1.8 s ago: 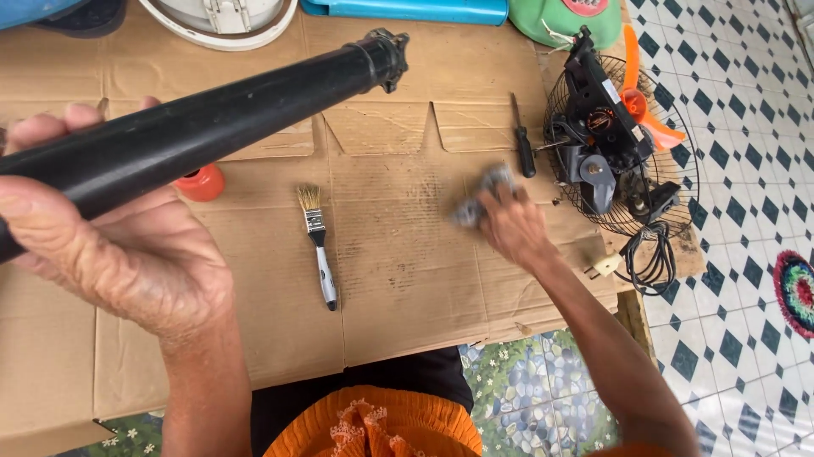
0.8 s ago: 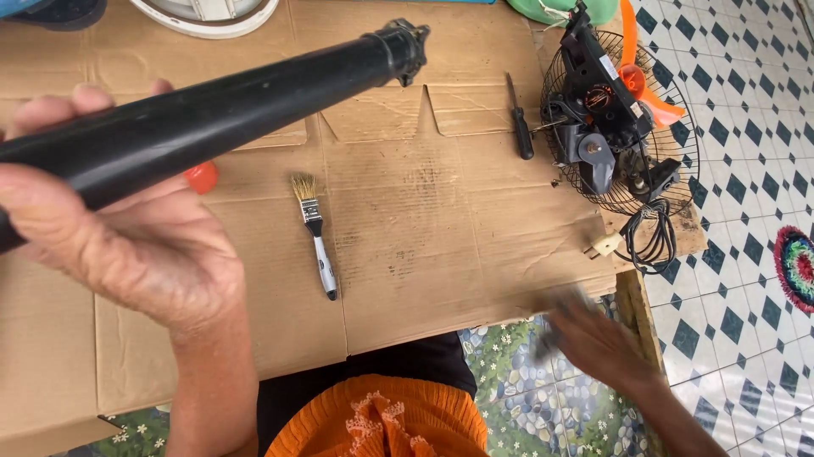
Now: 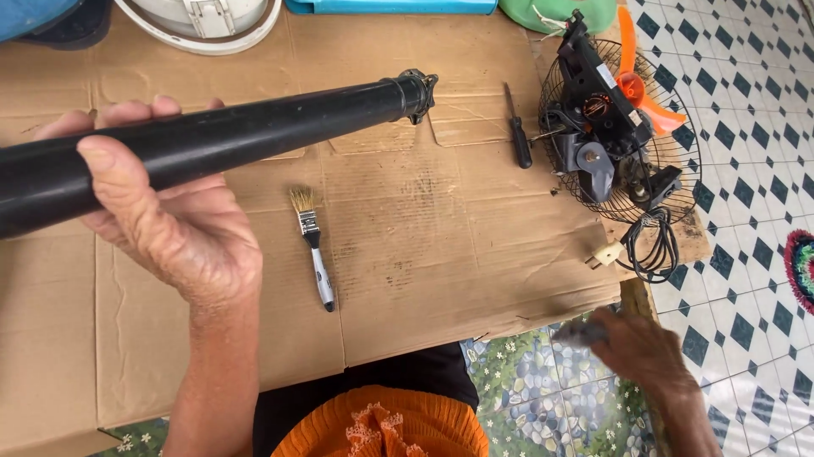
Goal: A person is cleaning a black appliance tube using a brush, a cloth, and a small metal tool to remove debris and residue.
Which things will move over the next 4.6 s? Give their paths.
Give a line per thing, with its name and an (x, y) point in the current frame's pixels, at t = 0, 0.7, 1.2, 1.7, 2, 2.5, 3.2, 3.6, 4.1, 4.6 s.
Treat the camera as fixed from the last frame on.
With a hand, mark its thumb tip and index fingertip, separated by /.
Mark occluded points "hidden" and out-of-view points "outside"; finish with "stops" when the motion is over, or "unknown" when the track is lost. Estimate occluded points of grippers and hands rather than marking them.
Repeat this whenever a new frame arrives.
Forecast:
black and chrome tube: (178, 150) (139, 155) (103, 166) (204, 195) (244, 202) (276, 203) (313, 214) (296, 176) (300, 158) (294, 175)
small paintbrush: (314, 246) (314, 246) (333, 248) (498, 191) (469, 200) (493, 189) (486, 173) (473, 216) (482, 175) (475, 179)
grey cloth: (579, 334) (541, 236) (564, 240) stops
left hand: (104, 166)/(69, 127) (64, 160)/(33, 122) (16, 170)/outside (188, 186)/(145, 159) (295, 185)/(241, 159) (341, 192)/(281, 162) (385, 212)/(332, 173) (371, 181)/(303, 138) (368, 184)/(288, 134) (356, 169)/(303, 142)
right hand: (571, 333)/(588, 327) (484, 239)/(500, 208) (358, 275)/(342, 271) (509, 197)/(505, 202) (486, 201)/(479, 206) (493, 185)/(491, 188) (489, 164)/(483, 171) (479, 212)/(473, 216) (494, 171)/(487, 176) (480, 168)/(474, 173)

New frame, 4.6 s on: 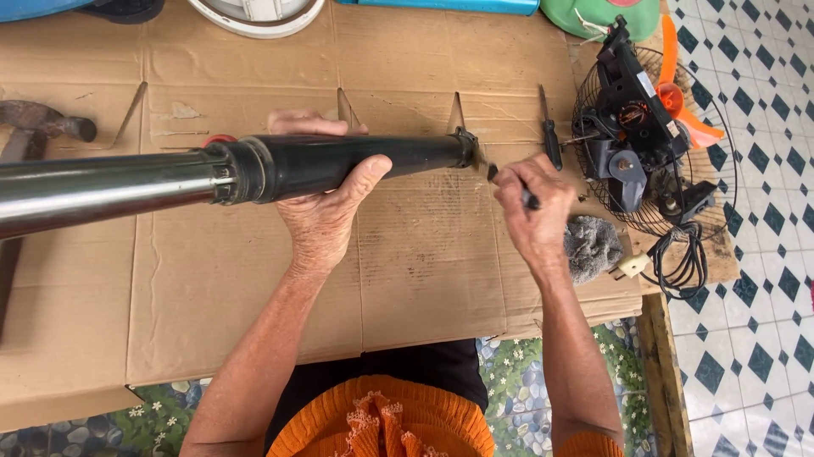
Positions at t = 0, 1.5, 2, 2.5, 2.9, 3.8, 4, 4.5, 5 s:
black and chrome tube: (324, 161) (321, 182) (306, 167) (306, 187) (307, 171) (303, 175) (307, 172) (308, 172) (313, 188)
small paintbrush: (500, 179) (485, 202) (488, 197) (487, 207) (500, 205) (508, 210) (497, 219) (489, 230) (487, 242)
left hand: (383, 160)/(336, 129) (369, 179)/(298, 143) (338, 173)/(281, 143) (340, 169)/(292, 154) (336, 171)/(283, 144) (322, 167)/(293, 153) (329, 181)/(289, 147) (334, 171)/(285, 149) (305, 166)/(275, 168)
right hand: (504, 170)/(497, 175) (478, 211)/(474, 211) (477, 208)/(474, 209) (478, 220)/(474, 222) (492, 215)/(485, 218) (500, 221)/(492, 226) (487, 231)/(482, 234) (482, 234)/(478, 239) (484, 251)/(477, 253)

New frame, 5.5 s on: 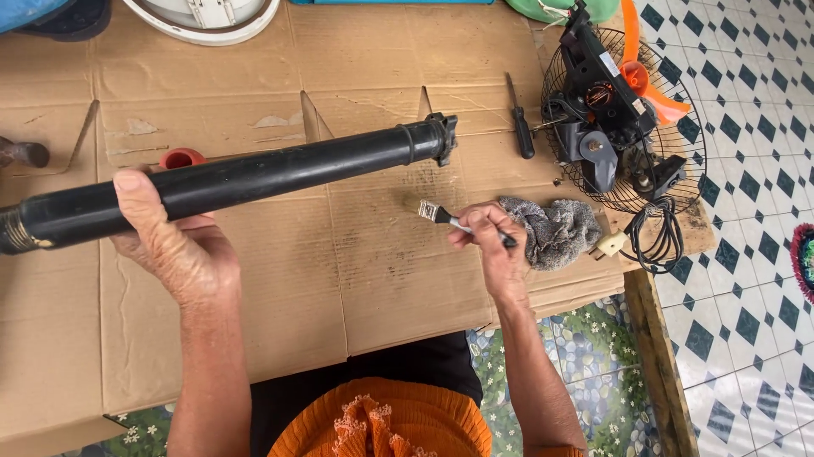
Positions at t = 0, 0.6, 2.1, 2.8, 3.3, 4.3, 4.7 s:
black and chrome tube: (216, 184) (220, 147) (226, 170) (172, 197) (165, 214) (184, 210) (161, 219)
small paintbrush: (453, 221) (368, 226) (368, 226) (407, 232) (473, 224) (428, 220) (465, 206)
grey cloth: (556, 232) (556, 232) (536, 230) (528, 226) stops
left hand: (132, 181)/(139, 177) (75, 151)/(93, 144) (134, 146)/(140, 136) outside/(10, 187) outside/(21, 198) (81, 179)/(101, 187) (26, 193)/(57, 199)
right hand: (474, 219)/(466, 224) (512, 232)/(538, 205) (538, 254)/(536, 228) (421, 241)/(422, 233) (488, 245)/(472, 248) (447, 224)/(440, 213) (484, 220)/(481, 208)

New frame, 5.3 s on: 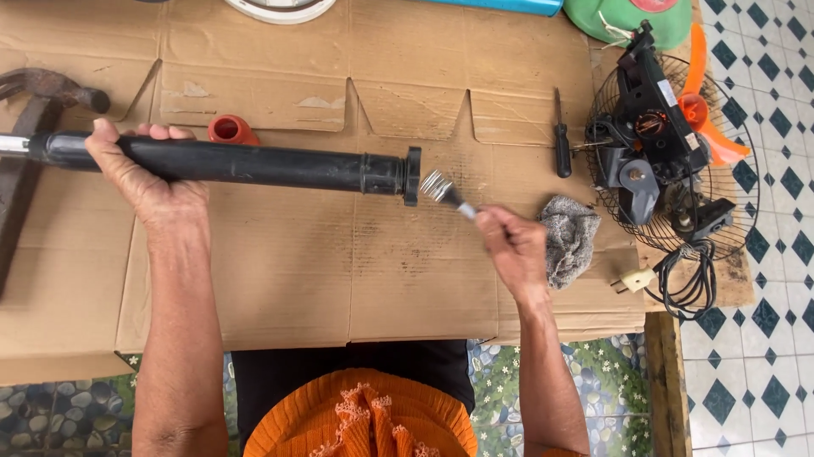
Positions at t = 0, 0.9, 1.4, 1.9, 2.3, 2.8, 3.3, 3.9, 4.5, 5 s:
black and chrome tube: (210, 161) (195, 142) (193, 141) (190, 135) (183, 124) (174, 143) (179, 136) (192, 120) (182, 102) (245, 122)
small paintbrush: (463, 207) (439, 208) (426, 199) (448, 193) (468, 183) (415, 181) (362, 188) (362, 188) (370, 187) (523, 165)
grey cloth: (567, 239) (567, 239) (567, 239) (567, 239) (567, 239) (567, 239) (556, 222) (531, 259) (586, 251) (586, 251)
left hand: (97, 123)/(122, 130) (65, 103)/(87, 114) (71, 100)/(97, 109) (82, 90)/(72, 93) (95, 70)/(66, 64) (47, 102)/(24, 76) (37, 112)/(81, 95) (50, 99)/(100, 82) (34, 53)/(61, 56) (207, 89)/(189, 86)
right hand: (483, 221)/(479, 209) (458, 217)/(452, 215) (449, 201)/(450, 194) (469, 199)/(470, 195) (488, 188)/(488, 184) (434, 191)/(433, 183) (531, 236)/(548, 222) (519, 292)/(520, 264) (386, 226)/(405, 200) (530, 208)/(545, 191)

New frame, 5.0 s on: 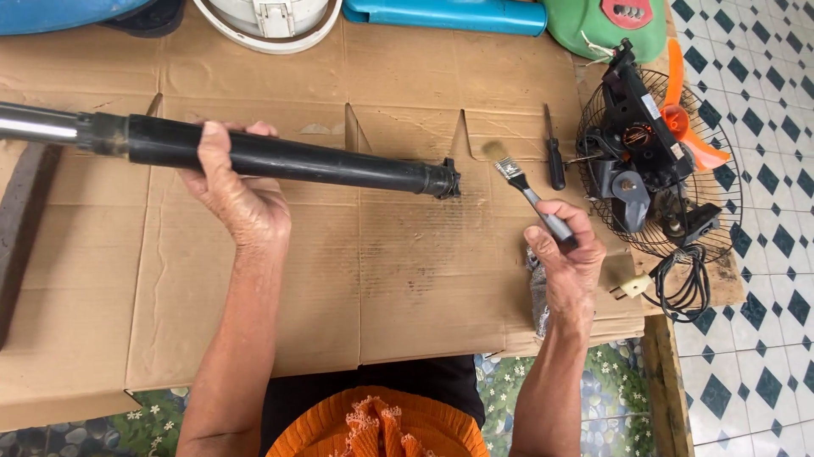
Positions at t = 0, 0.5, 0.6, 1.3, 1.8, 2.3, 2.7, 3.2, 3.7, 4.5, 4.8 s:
black and chrome tube: (248, 155) (242, 170) (243, 172) (254, 178) (262, 174) (264, 173) (264, 174) (254, 166) (248, 158) stops
small paintbrush: (529, 194) (534, 173) (534, 188) (497, 202) (493, 190) (500, 182) (498, 182) (455, 237) (447, 233) (432, 233) (434, 234)
left hand: (210, 126)/(191, 123) (212, 154)/(180, 135) (210, 159)/(174, 135) (255, 168)/(199, 124) (264, 176)/(211, 125) (264, 171)/(211, 126) (266, 172)/(218, 132) (252, 160)/(216, 140) (257, 161)/(207, 142) stops
right hand: (530, 225)/(543, 208) (580, 182)/(557, 174) (582, 197)/(560, 188) (524, 199)/(514, 196) (495, 187)/(488, 196) (506, 175)/(497, 185) (493, 186)/(487, 195) (460, 244)/(459, 246) (455, 238)/(454, 240) (444, 239)/(443, 241) (442, 242)/(442, 244)

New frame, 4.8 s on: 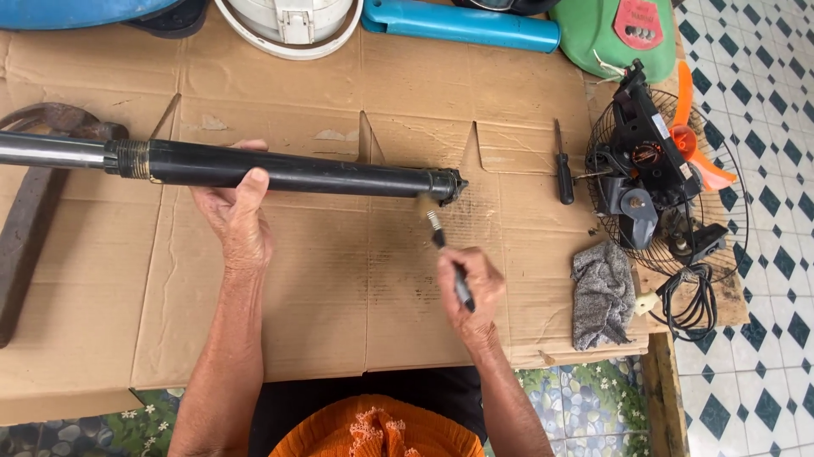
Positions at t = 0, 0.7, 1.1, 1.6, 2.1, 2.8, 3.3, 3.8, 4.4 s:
black and chrome tube: (254, 170) (261, 165) (247, 175) (252, 174) (256, 152) (240, 125) (234, 128) (232, 123) (238, 129)
small paintbrush: (444, 250) (455, 249) (472, 249) (474, 240) (512, 211) (527, 191) (525, 186) (505, 195) (491, 204)
left hand: (263, 167)/(217, 153) (260, 168)/(225, 159) (237, 166)/(234, 158) (249, 169)/(230, 148) (278, 161)/(236, 146) (267, 130)/(230, 122) (259, 132)/(219, 126) (249, 128)/(208, 122) (265, 140)/(241, 126)
right hand: (448, 254)/(447, 256) (464, 248)/(461, 251) (474, 252)/(471, 254) (483, 248)/(479, 248) (510, 215)/(502, 221) (543, 182)/(542, 188) (534, 179)/(533, 180) (516, 186)/(517, 187) (498, 195)/(502, 197)

